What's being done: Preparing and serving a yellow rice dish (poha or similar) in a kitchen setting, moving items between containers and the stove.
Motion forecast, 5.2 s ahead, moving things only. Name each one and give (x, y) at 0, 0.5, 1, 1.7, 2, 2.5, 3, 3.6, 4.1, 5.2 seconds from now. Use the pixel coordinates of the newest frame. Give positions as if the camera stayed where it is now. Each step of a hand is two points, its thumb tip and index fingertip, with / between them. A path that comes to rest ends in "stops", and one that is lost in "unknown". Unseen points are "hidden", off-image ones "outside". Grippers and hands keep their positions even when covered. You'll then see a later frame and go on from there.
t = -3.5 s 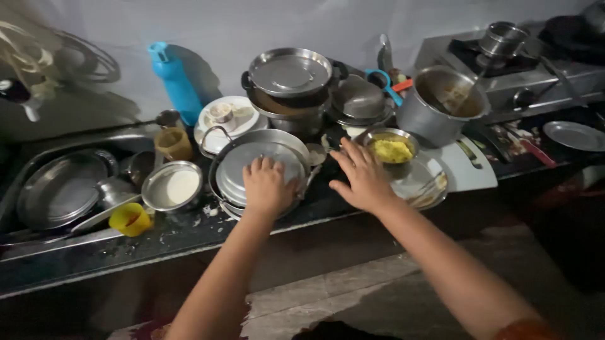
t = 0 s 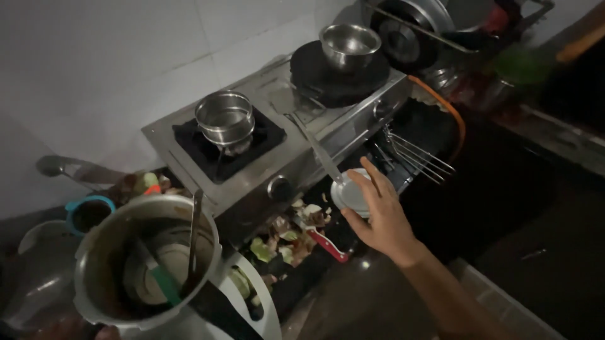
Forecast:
wide-rimmed steel bowl: (350, 45) (350, 45) (350, 45) (350, 45) (350, 45) (350, 45) (349, 48) (307, 77) (309, 55) (265, 113)
steel spatula: (310, 140) (310, 140) (310, 140) (310, 140) (310, 140) (310, 140) (312, 136) (304, 144) (286, 127) (195, 122)
right hand: (344, 211)/(351, 173) (315, 183)/(316, 143) (351, 142)/(355, 107) (393, 99)/(397, 66) (383, 98)/(384, 66) (373, 77)/(377, 40) (366, 63)/(367, 51) (346, 82)/(344, 65) (345, 66)/(346, 48) (298, 122)/(292, 106)

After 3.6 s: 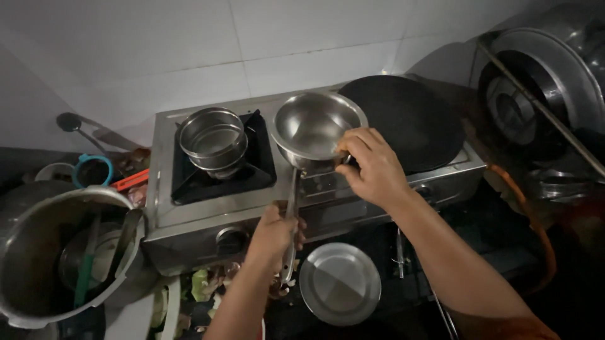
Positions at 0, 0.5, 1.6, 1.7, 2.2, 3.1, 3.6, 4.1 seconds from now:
wide-rimmed steel bowl: (319, 129) (329, 106) (244, 156) (245, 152) (280, 128) (286, 122) (282, 145) (300, 159)
steel spatula: (292, 196) (266, 178) (179, 134) (180, 129) (176, 129) (187, 124) (203, 124) (269, 107)
small straight-sided steel pot: (214, 139) (214, 139) (214, 139) (214, 139) (156, 152) (174, 142) (186, 139) (244, 134)
left hand: (295, 218)/(295, 210) (271, 217)/(265, 205) (156, 173)/(145, 164) (154, 175)/(143, 167) (155, 177)/(140, 174) (173, 174)/(156, 166) (186, 168)/(175, 153) (237, 161)/(224, 151)
right hand: (338, 169)/(341, 150) (341, 153)/(346, 135) (242, 202)/(238, 183) (243, 200)/(239, 184) (266, 176)/(269, 163) (282, 173)/(285, 155) (281, 194)/(275, 179) (287, 201)/(285, 183)

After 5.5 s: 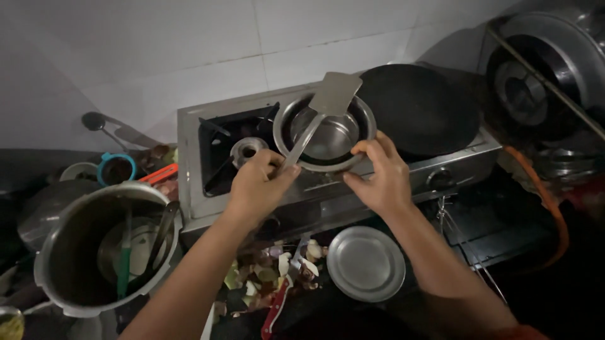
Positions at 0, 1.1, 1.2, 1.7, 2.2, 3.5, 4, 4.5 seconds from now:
wide-rimmed steel bowl: (324, 130) (87, 170) (107, 172) (180, 192) (186, 203) (211, 234) (215, 228) (206, 232)
steel spatula: (306, 138) (60, 211) (61, 212) (128, 224) (141, 238) (162, 269) (170, 260) (160, 269)
small straight-sided steel pot: (326, 133) (91, 175) (110, 177) (179, 196) (186, 208) hidden hidden hidden
small aluminium plate: (366, 263) (366, 263) (366, 263) (348, 267) (348, 271) (221, 235) (227, 228) (215, 229)
flat black griddle pan: (416, 110) (416, 110) (416, 110) (416, 110) (416, 110) (391, 128) (405, 121) (393, 121)
left hand: (295, 167)/(282, 166) (69, 192)/(77, 197) (67, 198)/(70, 206) (137, 209)/(129, 222) (149, 224)/(152, 228) (172, 254)/(180, 255) (178, 249)/(185, 248) (166, 253)/(172, 256)
right hand: (346, 174)/(358, 149) (136, 227)/(129, 178) (172, 228)/(167, 183) (350, 276)/(377, 247) (374, 261)/(380, 256) (414, 162)/(419, 162) (431, 157)/(431, 156) (428, 145)/(422, 141)

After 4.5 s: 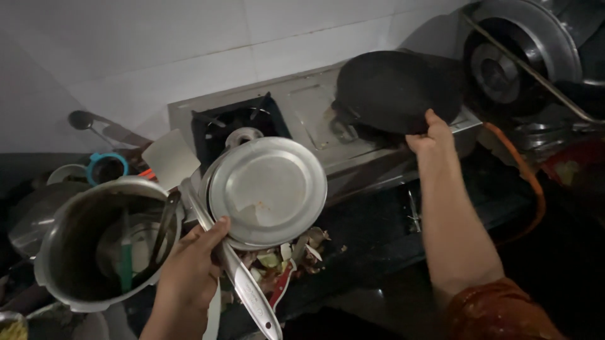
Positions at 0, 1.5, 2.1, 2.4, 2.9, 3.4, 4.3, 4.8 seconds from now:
steel spatula: (216, 236) outside outside outside outside outside outside outside
small aluminium plate: (268, 191) outside outside outside outside outside outside outside
flat black griddle pan: (398, 93) (167, 207) (72, 221) (88, 222) outside outside outside outside
left hand: (220, 220)/(224, 224) outside outside outside outside outside outside outside
right hand: (432, 110)/(425, 109) (280, 223)/(283, 211) (195, 229)/(207, 212) (201, 226)/(211, 206) (120, 248)/(135, 211) outside outside outside

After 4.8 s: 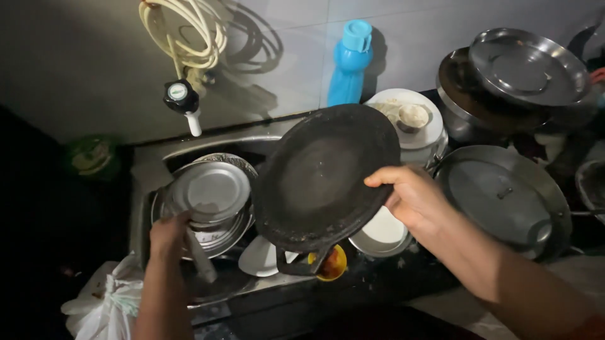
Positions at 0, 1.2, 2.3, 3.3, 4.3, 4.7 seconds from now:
steel spatula: (185, 231) (182, 193) stops
flat black griddle pan: (326, 177) (288, 160) (281, 124) (243, 164) (224, 139) (221, 138)
left hand: (187, 211)/(189, 224) (190, 206)/(171, 193) (216, 141)/(202, 133) (185, 128)/(211, 144) (178, 125)/(183, 124) (196, 128)/(186, 119)
right hand: (373, 179)/(364, 168) (300, 149)/(304, 146) (283, 100)/(291, 92) (262, 158)/(258, 155) (224, 129)/(221, 120) (215, 126)/(218, 116)

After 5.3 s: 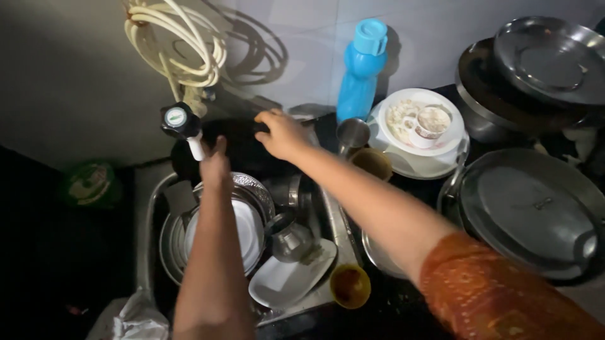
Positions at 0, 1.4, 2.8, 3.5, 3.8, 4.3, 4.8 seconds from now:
steel tumbler: (353, 137) (282, 185) (256, 183) stops
brown plastic cup: (371, 165) (302, 221) (302, 224) (284, 187) (310, 193) stops
small white patterned mug: (431, 125) (431, 125) (431, 125) (431, 125) (431, 125) (454, 122) (472, 100)
left hand: (225, 138)/(206, 135) (300, 211)/(302, 196) (251, 229)/(228, 213) (255, 240)/(241, 230) (298, 211)/(288, 201) (413, 159)/(408, 155) (407, 137)/(407, 141)
right hand: (259, 134)/(261, 119) (418, 225)/(414, 200) (330, 258)/(316, 228) (294, 219)/(299, 199) (347, 196)/(349, 175) (458, 145)/(461, 106) (483, 116)/(483, 80)

